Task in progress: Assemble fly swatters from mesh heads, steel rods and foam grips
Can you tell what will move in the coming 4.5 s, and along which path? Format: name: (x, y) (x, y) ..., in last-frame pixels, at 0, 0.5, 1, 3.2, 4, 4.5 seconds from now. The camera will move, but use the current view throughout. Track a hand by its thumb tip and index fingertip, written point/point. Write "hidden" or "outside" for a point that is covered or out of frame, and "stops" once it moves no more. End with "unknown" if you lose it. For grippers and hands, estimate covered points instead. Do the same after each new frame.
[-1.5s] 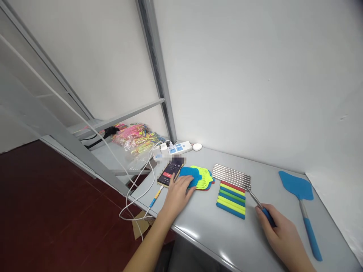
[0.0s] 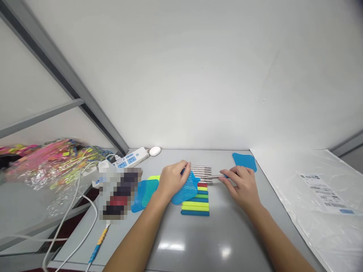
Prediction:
blue mesh swatter head: (187, 189) (187, 188) (186, 188) (186, 163) (187, 158) (196, 159)
steel rod with blue grip: (225, 177) (223, 177) (221, 179) (225, 178) (218, 185) (221, 201)
left hand: (188, 165)/(187, 172) (189, 166)/(187, 172) (191, 167)/(188, 172) (200, 172)/(208, 172) (205, 170)/(212, 172) (210, 174)/(218, 180)
right hand: (222, 176)/(221, 173) (219, 178)/(218, 174) (219, 179)/(219, 176) (220, 179)/(219, 177) (214, 184)/(210, 185) (212, 183)/(213, 198)

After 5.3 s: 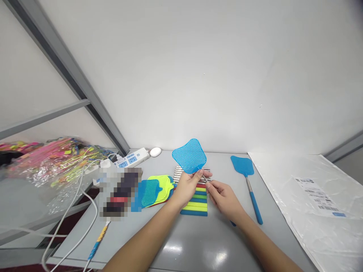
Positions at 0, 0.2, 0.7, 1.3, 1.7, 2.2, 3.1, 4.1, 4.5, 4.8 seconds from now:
blue mesh swatter head: (190, 156) (184, 153) (165, 146) (161, 137) (147, 137) (135, 156) (118, 156) (79, 149) (67, 148) (66, 145)
steel rod with blue grip: (217, 194) (213, 189) (206, 186) (201, 180) (200, 181) (210, 196) (196, 192) (189, 190) (191, 189) (187, 187)
left hand: (204, 170)/(210, 174) (198, 166)/(203, 171) (179, 157)/(186, 161) (193, 166)/(201, 174) (181, 160)/(188, 167) (177, 175)/(186, 181) (194, 188)/(202, 191) (149, 171)/(154, 174) (136, 164)/(142, 169) (134, 166)/(145, 165)
right hand: (207, 183)/(210, 195) (208, 184)/(210, 196) (206, 189)/(209, 200) (207, 186)/(211, 198) (211, 192)/(217, 204) (238, 214)/(248, 227) (226, 209)/(233, 220) (249, 217)/(258, 228) (266, 221)/(267, 224) (260, 217)/(264, 221)

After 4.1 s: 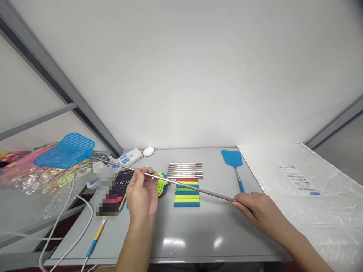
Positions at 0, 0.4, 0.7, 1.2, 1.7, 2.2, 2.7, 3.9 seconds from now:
blue mesh swatter head: (67, 151) (55, 151) (54, 148) (55, 135) (76, 157) (78, 161) (83, 152) (78, 168)
steel rod with blue grip: (179, 184) (181, 183) (177, 181) (172, 170) (179, 169) (191, 172) (189, 173) (178, 179)
left hand: (139, 168)/(144, 171) (126, 163)/(133, 167) (125, 164)/(136, 163) (166, 166)/(174, 167) (172, 165)/(177, 166) (177, 168)/(182, 169) (177, 169)/(181, 169) (198, 181)/(201, 179)
right hand: (235, 203)/(243, 211) (250, 205)/(252, 208) (244, 202)/(249, 206) (238, 193)/(242, 197) (257, 179)/(255, 169) (269, 181)/(277, 173) (251, 175)/(244, 176) (236, 182)/(230, 183)

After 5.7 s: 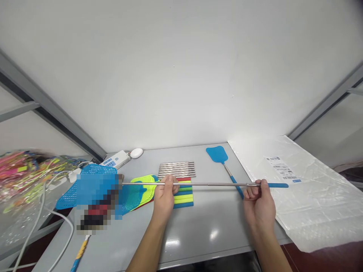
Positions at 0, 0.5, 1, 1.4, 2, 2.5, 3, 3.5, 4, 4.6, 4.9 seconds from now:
blue mesh swatter head: (90, 187) (94, 196) (126, 188) (133, 191) (127, 193) (152, 181) (160, 168) (197, 150) (217, 152) stops
steel rod with blue grip: (205, 184) (195, 184) (215, 184) (217, 186) (197, 189) (196, 198) (205, 197) (227, 186) (235, 180) stops
assembled blue fly swatter: (227, 169) (227, 169) (227, 169) (227, 169) (227, 169) (227, 169) (227, 169) (227, 169) (240, 168) (238, 167) (237, 165)
left hand: (170, 175)/(171, 190) (179, 179)/(179, 192) (138, 178)/(152, 186) (149, 180)/(163, 178) (139, 184)/(157, 180) (161, 179)/(178, 180) (178, 170)/(193, 174) (211, 152)/(223, 162) (240, 197)/(246, 186) (239, 196)/(242, 185) (239, 196)/(241, 185)
right hand: (264, 179)/(259, 183) (236, 177)/(230, 181) (258, 178)/(252, 180) (249, 180)/(244, 182) (229, 184)/(227, 183) (209, 201)/(208, 204) (215, 197)/(212, 214) (233, 199)/(229, 199) (248, 185)/(247, 188) (242, 181)/(242, 182) (240, 179)/(241, 180)

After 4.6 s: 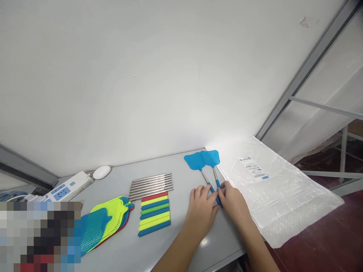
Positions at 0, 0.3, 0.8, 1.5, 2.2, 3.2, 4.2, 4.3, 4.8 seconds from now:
blue foam grip: (154, 228) (154, 228) (154, 228) (145, 246) (140, 254) (153, 265) (157, 258) (165, 257) (168, 250)
steel telescopic rod: hidden hidden hidden (146, 205) (150, 199) (178, 239) (184, 247) (189, 247) (198, 230)
left hand: (217, 205)/(219, 193) (217, 205)/(218, 193) (218, 206)/(218, 193) (145, 250)/(151, 238) (152, 255)/(145, 258) (157, 263)/(155, 259) (153, 245)/(158, 250) (161, 245)/(166, 251) (173, 247)/(174, 245)
right hand: (220, 188)/(221, 189) (218, 186)/(219, 187) (218, 188)/(220, 188) (173, 186)/(174, 185) (148, 181)/(151, 182) (189, 239)/(185, 234) (193, 244)/(190, 242) (192, 246)/(188, 243) (200, 224)/(205, 206)

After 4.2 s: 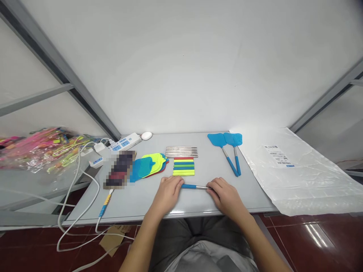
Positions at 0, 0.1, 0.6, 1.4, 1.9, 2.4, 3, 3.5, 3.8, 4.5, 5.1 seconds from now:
blue foam grip: (186, 187) (191, 187) (195, 185) (209, 178) (209, 177) (208, 177) (209, 177) (214, 176) (214, 179) stops
steel telescopic rod: (204, 187) (208, 188) (217, 179) (211, 166) (211, 168) (210, 168) (210, 168) (214, 169) (204, 171) stops
blue mesh swatter head: (142, 168) (142, 168) (142, 168) (142, 168) (142, 168) (142, 168) (142, 168) (142, 168) (143, 171) (144, 167) (166, 183)
neon yellow mesh swatter head: (157, 162) (157, 162) (157, 162) (157, 162) (157, 162) (157, 162) (157, 162) (157, 162) (157, 162) (153, 169) (146, 168)
left hand: (183, 181)/(185, 187) (188, 182)/(190, 188) (196, 186)/(196, 186) (212, 178)/(215, 172) (208, 180)/(212, 178) (207, 179)/(210, 180) (208, 178)/(211, 180) (200, 178)/(203, 174) (135, 185)/(140, 169) (130, 179)/(136, 170) (154, 167)/(156, 166)
right hand: (210, 190)/(208, 189) (209, 190)/(206, 189) (217, 178)/(223, 169) (214, 157)/(208, 163) (213, 160)/(209, 168) (210, 162)/(208, 171) (209, 167)/(205, 168) (212, 174)/(210, 171) (206, 178)/(206, 174) (204, 177)/(204, 173) (205, 176)/(202, 172)

